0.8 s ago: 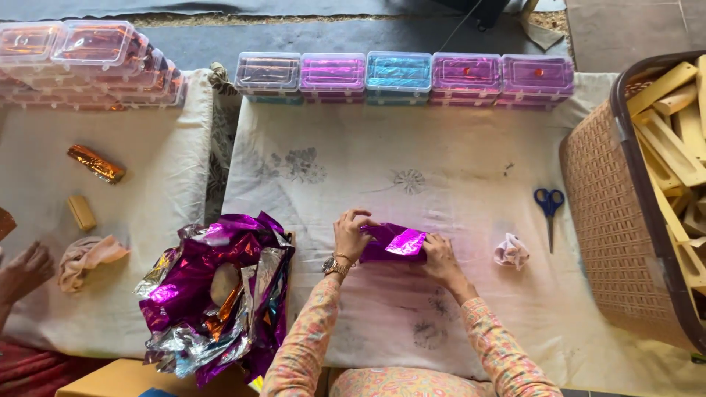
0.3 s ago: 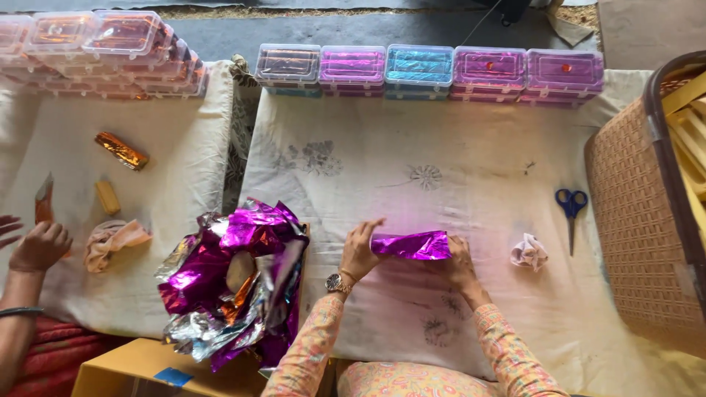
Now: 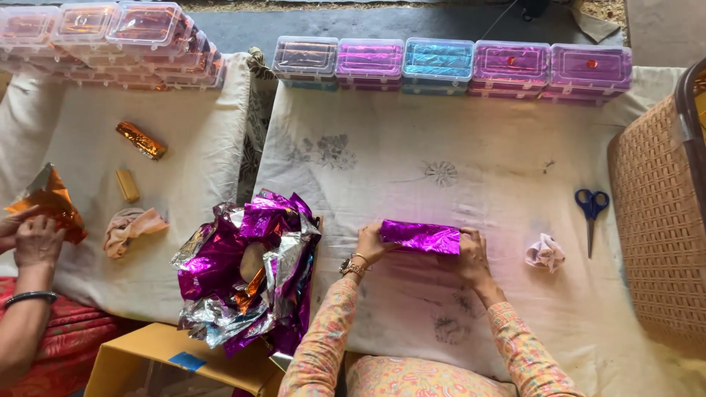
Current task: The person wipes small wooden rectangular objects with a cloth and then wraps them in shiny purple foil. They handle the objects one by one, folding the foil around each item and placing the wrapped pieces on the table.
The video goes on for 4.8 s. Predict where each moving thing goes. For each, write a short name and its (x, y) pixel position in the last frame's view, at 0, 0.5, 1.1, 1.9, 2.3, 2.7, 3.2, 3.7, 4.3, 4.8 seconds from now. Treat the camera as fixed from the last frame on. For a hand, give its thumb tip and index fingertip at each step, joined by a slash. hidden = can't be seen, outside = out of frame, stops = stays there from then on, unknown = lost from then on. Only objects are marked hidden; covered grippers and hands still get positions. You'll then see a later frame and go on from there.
purple foil-wrapped piece: (420, 237) (425, 242) (425, 253) (431, 251) (431, 252) (434, 249) (432, 247) (429, 244) (430, 239) (426, 237)
left hand: (401, 244)/(397, 228) (403, 236)/(402, 234) (400, 237)/(408, 230) (405, 241)/(414, 236) (396, 245)/(414, 239) (407, 243)/(415, 232) (409, 248)/(419, 237) (412, 239)/(418, 235) stops
right hand: (439, 255)/(439, 240) (437, 256)/(454, 228) (450, 251)/(445, 231) (459, 255)/(452, 235) (460, 251)/(452, 240) (454, 254)/(449, 237) (457, 249)/(449, 236) (450, 242)/(448, 235) stops

